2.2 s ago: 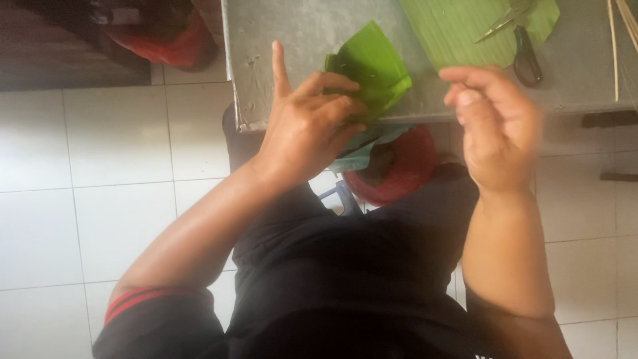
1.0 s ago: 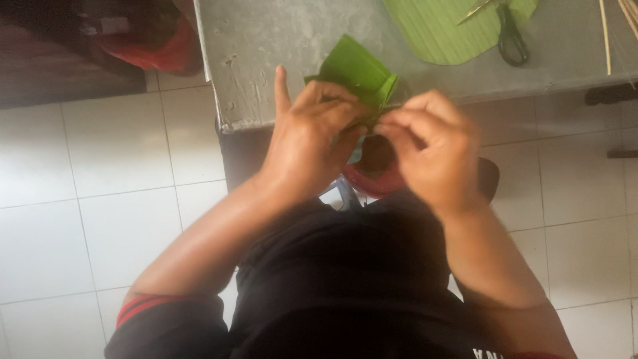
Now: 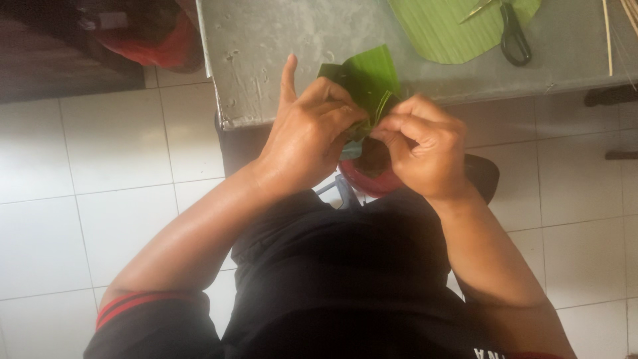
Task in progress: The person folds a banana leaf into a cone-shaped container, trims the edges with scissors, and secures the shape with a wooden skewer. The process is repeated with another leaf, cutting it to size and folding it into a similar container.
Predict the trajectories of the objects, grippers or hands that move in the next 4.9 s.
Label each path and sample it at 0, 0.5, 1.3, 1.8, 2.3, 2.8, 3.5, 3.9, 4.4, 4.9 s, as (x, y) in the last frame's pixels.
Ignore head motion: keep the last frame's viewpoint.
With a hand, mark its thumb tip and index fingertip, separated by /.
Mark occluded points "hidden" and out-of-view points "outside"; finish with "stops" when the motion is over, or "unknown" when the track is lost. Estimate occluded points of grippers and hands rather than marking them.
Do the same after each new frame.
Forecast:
folded banana leaf container: (365, 82) (359, 75) (373, 81) (359, 98) (359, 83) (362, 79) (367, 78) (376, 77) (372, 80) (376, 85)
thin wooden skewer: (378, 118) (391, 107) hidden hidden hidden hidden (398, 100) (390, 111) (387, 118) hidden
left hand: (344, 128)/(361, 118) (366, 132)/(369, 120) (346, 129)/(356, 130) (309, 108)/(302, 109) (333, 122)/(331, 117) (350, 119)/(346, 108) (358, 116)/(364, 90) (365, 120)/(376, 100) (373, 128)/(382, 109) (364, 127)/(382, 115)
right hand: (374, 124)/(373, 120) (387, 125)/(393, 115) (463, 92)/(466, 86) (381, 153)/(377, 124) (391, 123)/(371, 118) (372, 105)/(375, 102) (417, 104)/(416, 103) (395, 116)/(396, 110) (392, 117)/(396, 113) (396, 113)/(402, 113)

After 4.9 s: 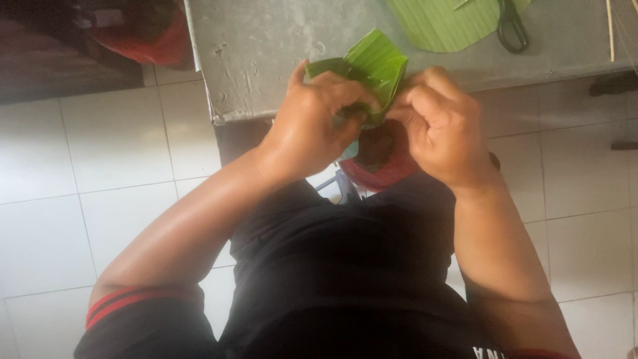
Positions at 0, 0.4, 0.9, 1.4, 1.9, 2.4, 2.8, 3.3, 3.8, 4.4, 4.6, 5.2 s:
folded banana leaf container: (366, 75) (364, 75) (365, 72) (361, 63) (359, 67) (374, 94) (356, 132) (395, 124) (399, 147) (452, 155) (457, 175) (460, 191)
black-handled scissors: (504, 8) (504, 8) (504, 8) (504, 8) (504, 8) (504, 8) (504, 8) outside (582, 9) (482, 206) (465, 220) (455, 232)
left hand: (355, 119)/(373, 107) (355, 123)/(375, 108) (355, 117)/(376, 103) (344, 105)/(364, 89) (347, 123)/(306, 3) (303, 72)/(331, 33) (320, 79)/(384, 89) (347, 93)/(392, 92) (364, 104)/(378, 115) (414, 117)/(454, 119) (429, 140)/(451, 139) (438, 164)/(448, 157)
right hand: (387, 103)/(393, 103) (389, 111)/(392, 109) (384, 107)/(386, 102) (497, 46)/(558, 11) (509, 5)/outside (408, 75)/(405, 26) (528, 45)/outside (535, 18)/outside (579, 17)/(585, 22) (445, 246)/(454, 224) (430, 246)/(450, 236) (423, 235)/(446, 241)

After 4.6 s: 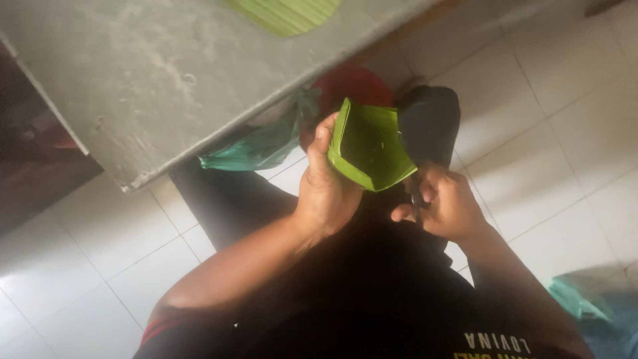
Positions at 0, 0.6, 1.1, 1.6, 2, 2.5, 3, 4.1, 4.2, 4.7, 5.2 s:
folded banana leaf container: (370, 145) (383, 158) (376, 161) (375, 162) (359, 143) (369, 154) (378, 166) (389, 178) (383, 176) (369, 164) (377, 165)
black-handled scissors: (413, 179) (414, 193) (413, 191) (410, 194) (401, 190) (403, 190) (410, 193) (455, 140) (450, 135) (408, 179) (415, 186)
left hand: (317, 127)/(354, 110) (339, 146)/(363, 127) (338, 132)/(365, 131) (332, 130)/(361, 129) (301, 137)/(330, 125) (316, 150)/(336, 132) (325, 153)/(366, 131) (347, 137)/(386, 138) (345, 136)/(385, 142) (327, 133)/(365, 133) (334, 135)/(377, 135)
right hand: (394, 217)/(419, 196) (389, 207)/(419, 202) (390, 201)/(404, 194) (395, 189)/(399, 189) (384, 223)/(399, 203) (380, 211)/(404, 206) (383, 210)/(394, 204) (411, 166)/(423, 161) (408, 177)/(424, 167) (391, 215)/(432, 205) (393, 196)/(396, 193)

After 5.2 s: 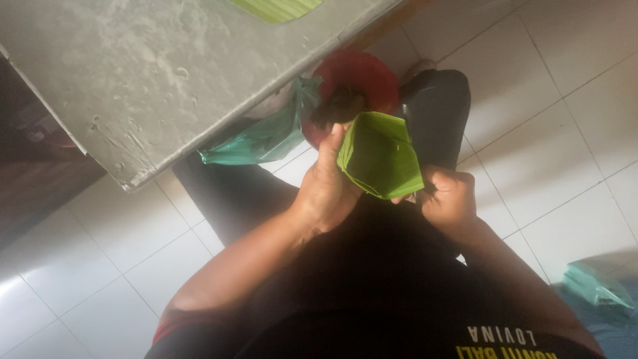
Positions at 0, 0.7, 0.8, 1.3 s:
folded banana leaf container: (379, 156) (364, 146) (364, 147) (375, 158)
black-handled scissors: (420, 177) (402, 178) (404, 180) (411, 171)
left hand: (332, 125)/(379, 123) (311, 148)/(335, 111) (314, 150)/(342, 109) (322, 147)/(356, 116)
right hand: (397, 187)/(401, 184) (382, 218)/(404, 199) (383, 213)/(408, 201) (387, 205)/(410, 201)

